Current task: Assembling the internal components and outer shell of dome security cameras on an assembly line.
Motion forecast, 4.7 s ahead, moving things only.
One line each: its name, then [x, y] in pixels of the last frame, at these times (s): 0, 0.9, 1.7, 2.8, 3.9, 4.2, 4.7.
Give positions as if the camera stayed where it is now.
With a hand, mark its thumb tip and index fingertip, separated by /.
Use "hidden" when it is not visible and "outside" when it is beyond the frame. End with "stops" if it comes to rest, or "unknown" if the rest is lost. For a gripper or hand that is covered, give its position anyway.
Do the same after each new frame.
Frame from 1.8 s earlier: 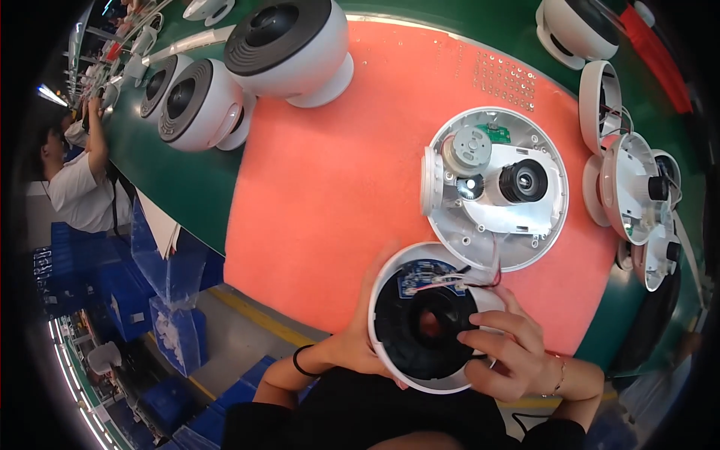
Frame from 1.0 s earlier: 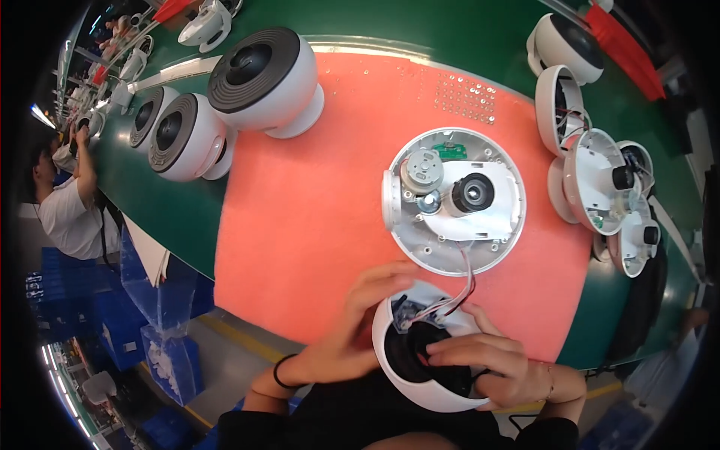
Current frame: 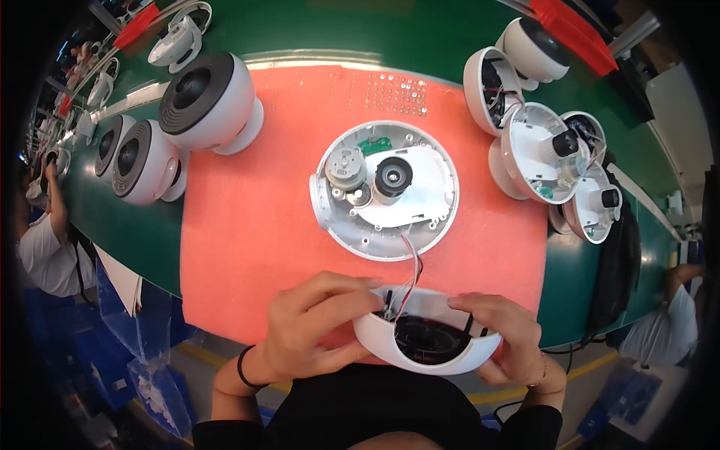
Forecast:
white dome camera with black face: [405, 247] [410, 222] [457, 224] [434, 263] [378, 291] [371, 304] [386, 232]
left hand: [376, 333]/[376, 298] [389, 285]/[385, 269] [448, 314]/[449, 265] [380, 356]/[409, 312] [356, 293]/[301, 182] [325, 282]/[348, 182] [315, 294]/[330, 253]
right hand: [453, 355]/[471, 310] [461, 316]/[462, 309] [506, 323]/[525, 280] [508, 331]/[489, 252] [427, 401]/[422, 375] [434, 387]/[431, 376] [446, 242]/[431, 166]

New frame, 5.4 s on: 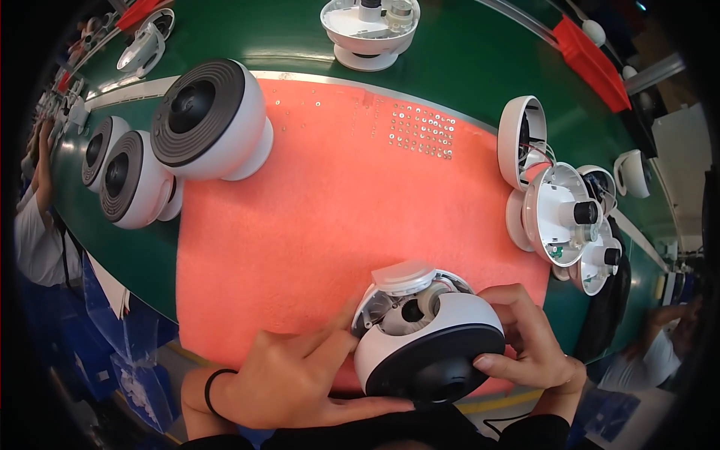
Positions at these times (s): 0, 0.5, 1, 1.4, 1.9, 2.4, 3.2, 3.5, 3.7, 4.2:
white dome camera with black face: [428, 335] [431, 334] [435, 341] [444, 346] [442, 364] [631, 393] hidden outside [592, 91] [592, 91]
white dome camera with black face: [370, 28] [370, 28] [370, 28] [370, 28] [370, 28] [370, 28] [370, 28] [370, 28] [370, 28] [658, 61]
left hand: [394, 399]/[345, 349] [400, 365]/[347, 327] [401, 372]/[346, 336] [411, 382]/[345, 351] [417, 400]/[396, 342] [442, 383]/[441, 181] outside outside [573, 40]/[526, 59] [637, 42]/[616, 42]
right hand: [469, 367]/[476, 296] [470, 324]/[485, 294] [466, 409]/[461, 379] [460, 415]/[461, 398] [475, 383]/[476, 300] [534, 387]/[609, 164] [550, 15]/[565, 28] [445, 253]/[471, 171] [457, 253]/[462, 201] [498, 266]/[491, 225]

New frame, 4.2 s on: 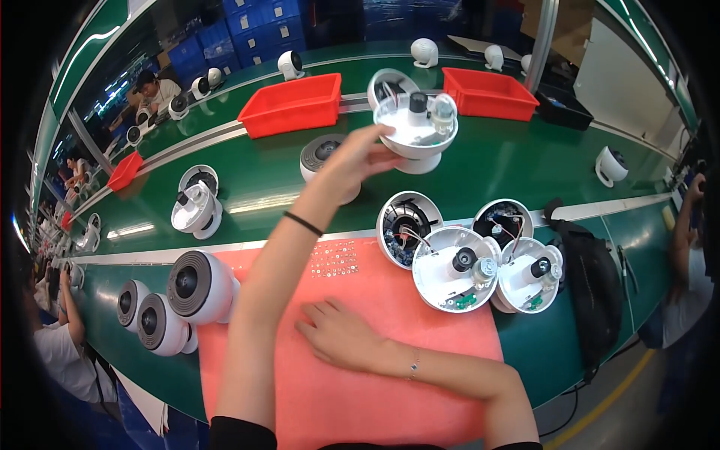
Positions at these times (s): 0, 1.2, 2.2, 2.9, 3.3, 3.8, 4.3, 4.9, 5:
white dome camera with black face: [413, 121] [316, 427] [296, 397] [302, 395] [296, 395] [293, 398] [292, 399] [295, 404] [283, 396]
left hand: [388, 129]/[394, 134] [330, 408]/[341, 398] [281, 429]/[265, 406] [288, 421]/[262, 417] [287, 419]/[264, 415] [282, 421]/[259, 418] [283, 421]/[261, 420] [278, 425]/[281, 392] [278, 432]/[263, 378]
right hand: [316, 341]/[305, 324] outside/[329, 447] [287, 402]/[295, 381] [300, 375]/[323, 368] [291, 421]/[282, 389] [294, 424]/[271, 382] [290, 417]/[275, 405] [290, 404]/[298, 373] [279, 421]/[286, 370]

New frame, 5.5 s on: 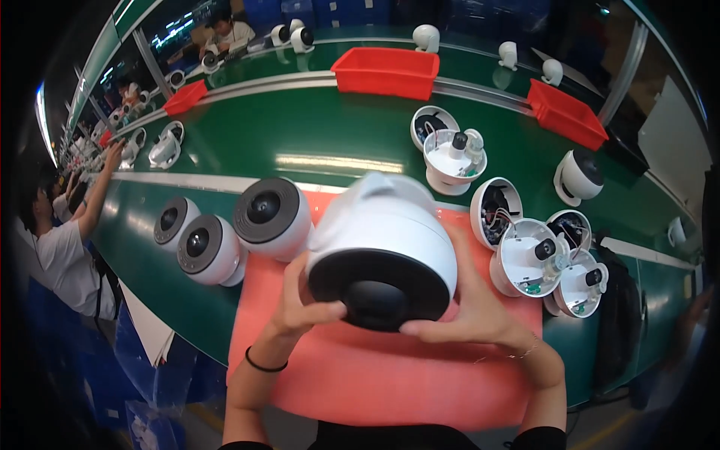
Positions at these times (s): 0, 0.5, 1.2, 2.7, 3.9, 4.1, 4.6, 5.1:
white dome camera with black face: [382, 254] [420, 140] [480, 135] stops
white dome camera with black face: [450, 153] [450, 153] [450, 153] [436, 344] [414, 317] [412, 312] [419, 309] [426, 298]
left hand: [341, 313]/[345, 239] [373, 115]/[402, 120] [480, 135]/[463, 157] [448, 314]/[429, 312] [369, 333]/[365, 300] [390, 359]/[377, 327] [391, 338]/[369, 322] [401, 334]/[371, 320]
right hand: [403, 334]/[427, 219] [426, 171]/[453, 131] [435, 266]/[437, 259] [489, 386]/[495, 381] [448, 332]/[447, 312] [443, 327]/[445, 308] [452, 301]/[463, 309] [441, 327]/[439, 298]

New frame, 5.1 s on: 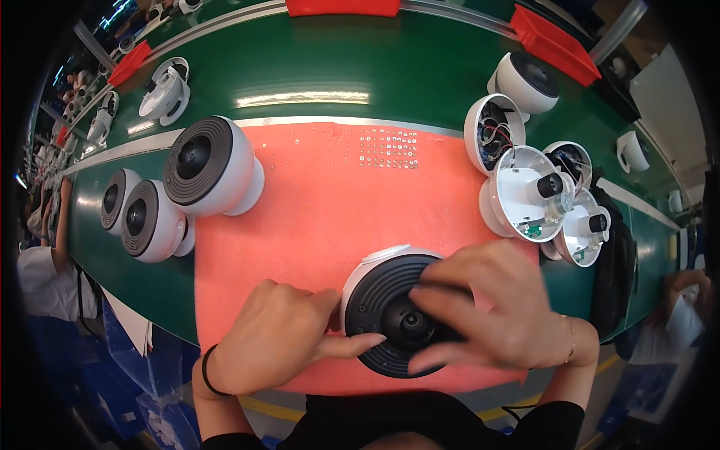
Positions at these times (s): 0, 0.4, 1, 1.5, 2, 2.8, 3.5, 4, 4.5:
white dome camera with black face: [405, 312] [410, 316] [406, 314] [418, 289] [437, 161] [432, 56] [399, 32] [543, 113] [543, 113]
white dome camera with black face: [165, 92] [165, 92] [165, 92] [165, 92] [165, 92] [165, 92] [165, 92] [240, 36] outside
left hand: [371, 342]/[325, 320] [370, 345]/[320, 324] [382, 345]/[375, 306] [400, 370]/[381, 242] [350, 269]/[358, 121] [319, 15]/[378, 32] [247, 29]/[230, 45] [249, 55]/[227, 73] outside/[305, 7]
right hand: [432, 336]/[426, 295] [427, 372]/[405, 320] [439, 302]/[427, 264] [418, 363]/[462, 241] [489, 308]/[506, 108] [443, 98]/[494, 31] [448, 22]/[414, 34] [383, 57]/[413, 80] [532, 90]/outside

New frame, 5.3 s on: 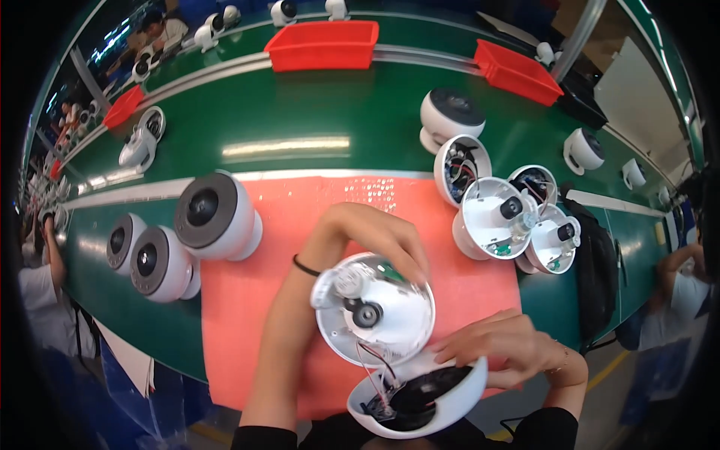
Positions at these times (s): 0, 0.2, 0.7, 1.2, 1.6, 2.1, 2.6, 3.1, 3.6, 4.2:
white dome camera with black face: [391, 343] [395, 337] [398, 350] [399, 356] [400, 348] [400, 325] [404, 306] [389, 304] [393, 301] [394, 307]
left hand: [423, 286]/[415, 293] [423, 249]/[419, 250] [382, 415]/[376, 388] [372, 420]/[363, 395] [380, 406]/[361, 394] [373, 392]/[359, 354] [360, 354]/[356, 320] [375, 345]/[344, 313] [374, 336]/[333, 325] [374, 338]/[329, 329]
right hand: [462, 385]/[458, 363] [440, 395]/[434, 363] [431, 400]/[434, 377] [435, 412]/[431, 392] [431, 385]/[420, 362] [447, 375]/[437, 325] [450, 341]/[428, 270] [424, 324]/[411, 275] [408, 271]/[426, 272] [416, 282]/[427, 271]

